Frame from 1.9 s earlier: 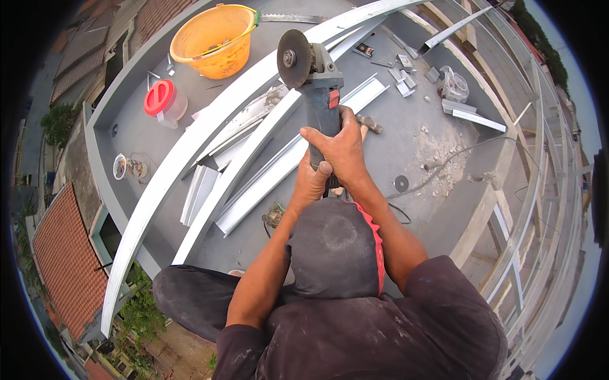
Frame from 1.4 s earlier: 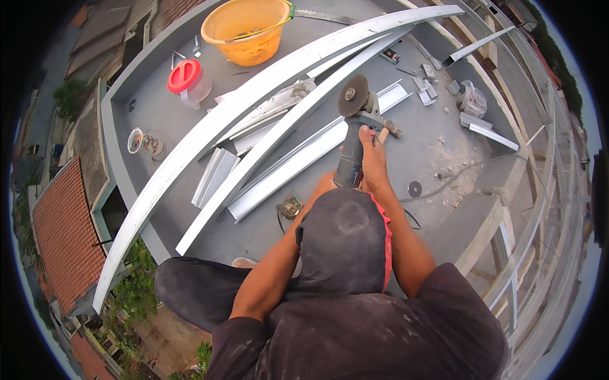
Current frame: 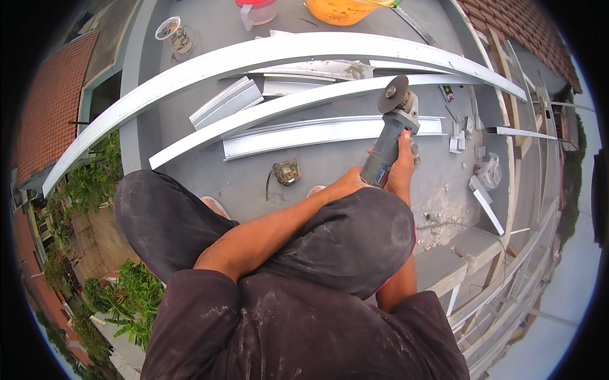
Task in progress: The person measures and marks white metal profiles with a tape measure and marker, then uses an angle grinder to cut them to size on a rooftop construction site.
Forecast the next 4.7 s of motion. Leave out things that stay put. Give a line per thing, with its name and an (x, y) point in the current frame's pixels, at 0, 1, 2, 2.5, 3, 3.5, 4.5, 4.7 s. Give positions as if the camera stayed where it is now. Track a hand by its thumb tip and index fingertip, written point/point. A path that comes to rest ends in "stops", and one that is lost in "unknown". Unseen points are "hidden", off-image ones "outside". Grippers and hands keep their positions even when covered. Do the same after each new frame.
angle grinder: (392, 135) (405, 128) (347, 128) (348, 127) (350, 128) (350, 124) stops
white metal channel profile: (319, 95) (328, 94) (333, 97) (344, 94) stops
left hand: (386, 194)/(382, 184) (337, 143)/(326, 115) (277, 121)/(261, 111) (278, 120)/(262, 110) (278, 120)/(263, 110) stops
right hand: (408, 132)/(386, 134) (388, 136)/(396, 126) (337, 137)/(350, 126) (338, 134)/(354, 124) (339, 138)/(361, 119) (339, 135)/(352, 125) stops

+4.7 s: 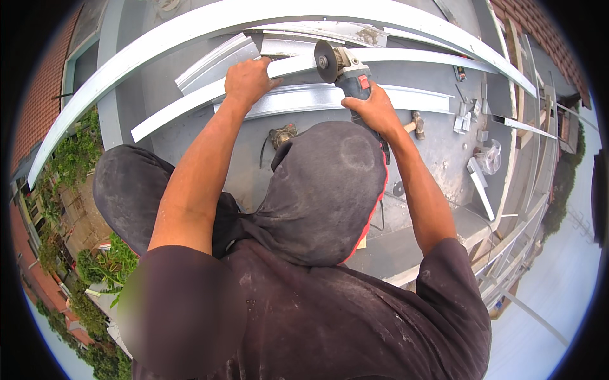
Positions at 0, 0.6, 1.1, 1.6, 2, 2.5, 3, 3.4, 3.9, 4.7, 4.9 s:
angle grinder: (357, 89) (370, 108) (359, 106) (359, 104) (358, 98) (358, 95) (370, 91) (376, 116) (371, 121) (361, 123) (362, 124)
white metal channel profile: (350, 55) (326, 73) (318, 74) (318, 75) (315, 74) (315, 72) (323, 73) (330, 85) (329, 86) (354, 87) (356, 87)
left hand: (279, 82)/(265, 68) (273, 95)/(267, 77) (272, 92)/(266, 83) (271, 91)/(265, 84) (271, 91)/(265, 85) (271, 91)/(265, 87) (277, 94)/(269, 79) (280, 111)/(275, 82) (283, 108)/(276, 79) (278, 104)/(279, 92) (278, 104)/(278, 92)
right hand: (346, 102)/(357, 94) (355, 120)/(366, 107) (347, 122)/(359, 108) (347, 118)/(358, 106) (346, 114)/(359, 103) (347, 112)/(359, 103) (354, 107)/(364, 98) (362, 133)/(371, 122) (358, 137)/(368, 124) (350, 141)/(367, 124) (350, 141)/(366, 124)

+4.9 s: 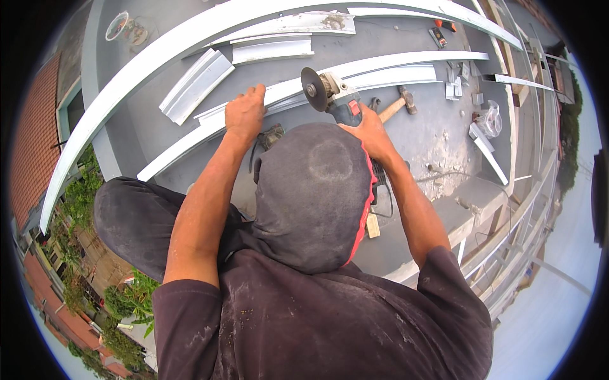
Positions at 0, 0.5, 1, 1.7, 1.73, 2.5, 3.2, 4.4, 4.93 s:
white metal channel profile: (333, 74) (334, 74) (335, 79) (329, 80) (329, 81) (326, 82) (300, 92) stops
right hand: (337, 128)/(352, 109) (335, 130)/(353, 110) (335, 131)/(348, 115) (330, 136)/(350, 123) (330, 136)/(350, 123) (328, 132)/(348, 119) (331, 134)/(356, 115) (331, 131)/(353, 113) (327, 129)/(347, 112)

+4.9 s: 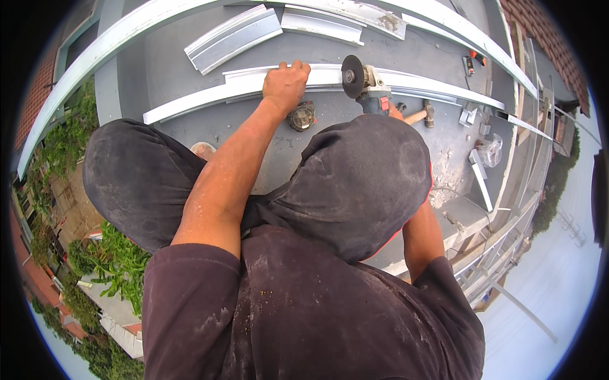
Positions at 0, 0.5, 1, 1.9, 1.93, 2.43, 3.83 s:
angle grinder: (373, 99) (431, 133) (429, 163) (427, 159) (426, 158) (427, 162) hidden
white metal channel profile: (335, 77) (363, 77) (370, 75) (359, 71) (357, 70) (361, 69) (440, 76)
left hand: (296, 79)/(300, 73) (304, 81)/(295, 68) (302, 74)/(295, 45) (266, 73)/(260, 59) (266, 72)/(261, 59) (271, 68)/(268, 58) (347, 38)/(339, 15)
right hand: (359, 120)/(378, 109) (459, 126)/(427, 119) (454, 174)/(434, 153) (429, 152)/(429, 158) (428, 153)/(429, 159) (426, 156)/(428, 164) (522, 212)/(534, 195)

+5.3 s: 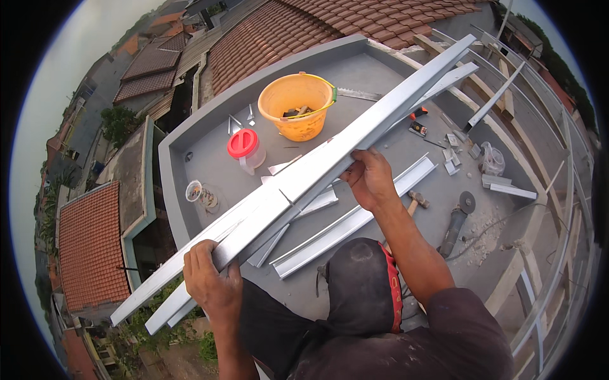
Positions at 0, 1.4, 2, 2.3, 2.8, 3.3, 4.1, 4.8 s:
white metal channel profile: (333, 160) (339, 167) (364, 143) (366, 116) (366, 34) outside (400, 92) (362, 141)
left hand: (225, 260)/(213, 246) (267, 232)/(244, 205) (232, 267)/(217, 248) (234, 260)/(228, 233) (250, 237)/(245, 227) (269, 218)/(274, 220) (273, 249)/(233, 207) (235, 276)/(209, 242)
right hand: (355, 150)/(345, 140) (437, 98)/(421, 99) (485, 82)/(454, 58) (495, 60)/(459, 32) unknown

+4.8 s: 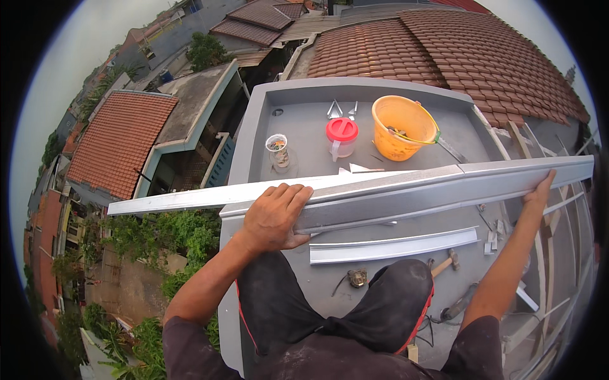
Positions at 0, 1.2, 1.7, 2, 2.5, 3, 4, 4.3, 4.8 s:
white metal channel profile: (447, 187) (416, 236) (407, 239) (401, 240) stops
tape measure: (357, 278) (357, 278) (357, 278) (357, 278) (357, 278) (357, 278) (387, 268) (392, 271) (380, 263)
left hand: (306, 234)/(313, 190) (314, 259)/(321, 240) (320, 256)/(328, 236) (348, 241)/(350, 219) (341, 211)/(335, 188) (264, 220)/(263, 216) (372, 276)/(376, 264) (372, 270)/(375, 259) (371, 274)/(374, 265)
right hand: (555, 168)/(542, 165) (471, 218)/(459, 229) (475, 265)/(477, 268) (456, 321)/(458, 320) (419, 344)/(425, 341) (360, 289)/(358, 269) (421, 256)/(419, 251) (495, 238)/(492, 241) (408, 253)/(401, 261)

